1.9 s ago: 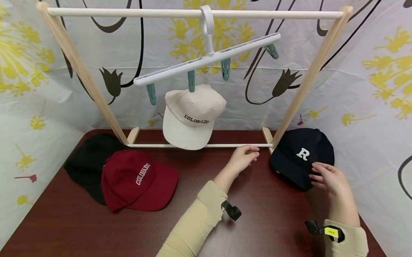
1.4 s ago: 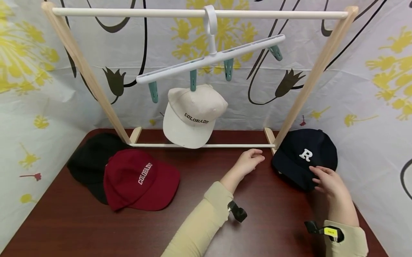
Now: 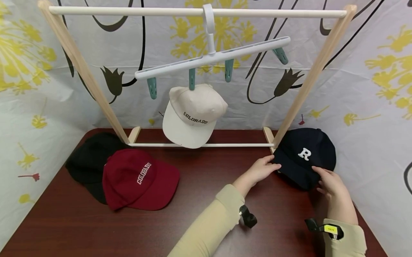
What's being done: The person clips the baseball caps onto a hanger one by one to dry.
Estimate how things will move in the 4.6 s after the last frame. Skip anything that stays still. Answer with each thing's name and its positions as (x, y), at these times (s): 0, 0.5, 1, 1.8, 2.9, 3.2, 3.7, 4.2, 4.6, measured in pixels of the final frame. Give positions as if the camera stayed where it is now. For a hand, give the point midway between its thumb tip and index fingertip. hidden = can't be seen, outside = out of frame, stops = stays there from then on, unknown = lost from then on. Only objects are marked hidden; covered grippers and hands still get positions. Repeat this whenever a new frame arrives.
navy baseball cap with white R: (305, 157) (305, 157) (305, 157) (303, 157) (306, 156) (308, 155) (312, 152) (314, 151) (317, 151)
right hand: (322, 167) (325, 167) (325, 167) (323, 173) (324, 174) (325, 174) (327, 171) (332, 173) (332, 173)

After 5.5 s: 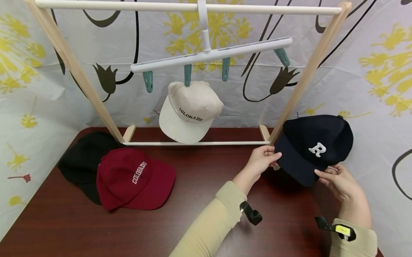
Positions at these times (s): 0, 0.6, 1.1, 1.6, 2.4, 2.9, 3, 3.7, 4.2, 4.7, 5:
navy baseball cap with white R: (313, 148) (310, 149) (307, 148) (301, 146) (291, 143) (283, 139) (282, 137) (269, 133) (262, 131) (255, 128) (249, 127)
left hand: (284, 152) (282, 158) (278, 159) (273, 159) (265, 157) (258, 155) (256, 154) (247, 154) (241, 154) (236, 152) (230, 152)

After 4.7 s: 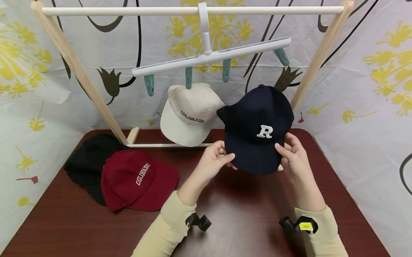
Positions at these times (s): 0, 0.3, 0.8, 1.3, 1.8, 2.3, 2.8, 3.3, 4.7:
navy baseball cap with white R: (257, 128) (251, 128) (243, 126) (239, 126) (235, 126) (236, 124) (236, 125) (237, 123) (240, 124)
left hand: (238, 153) (232, 153) (225, 150) (220, 149) (217, 147) (216, 144) (212, 138) (210, 132) (212, 94)
right hand: (282, 138) (276, 138) (268, 136) (262, 133) (256, 133) (257, 132) (257, 131) (258, 131) (263, 131)

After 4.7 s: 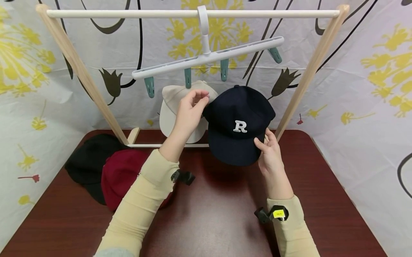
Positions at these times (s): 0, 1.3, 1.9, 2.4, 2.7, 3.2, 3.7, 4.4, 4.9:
left hand: (211, 95) (220, 71) (221, 73) (227, 73) (230, 69) (233, 68) (231, 69) (229, 72) (227, 71)

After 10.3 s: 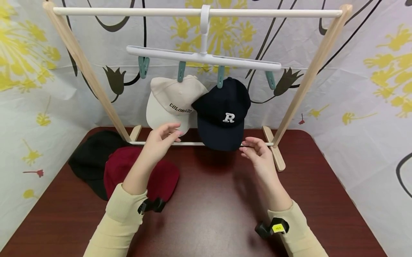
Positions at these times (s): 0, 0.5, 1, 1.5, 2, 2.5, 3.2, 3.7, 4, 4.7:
red Colorado baseball cap: (126, 170) (126, 170) (126, 170) (126, 170) (126, 170) (126, 170) (126, 170) (126, 170) (126, 170) (139, 175)
left hand: (184, 129) (172, 141) (161, 152) (155, 164) (153, 175) (148, 183) (146, 193) (146, 196) (145, 195) (142, 194)
right hand: (248, 144) (238, 149) (229, 153) (218, 157) (206, 163) (200, 168) (191, 169) (184, 167) (180, 168) (173, 167)

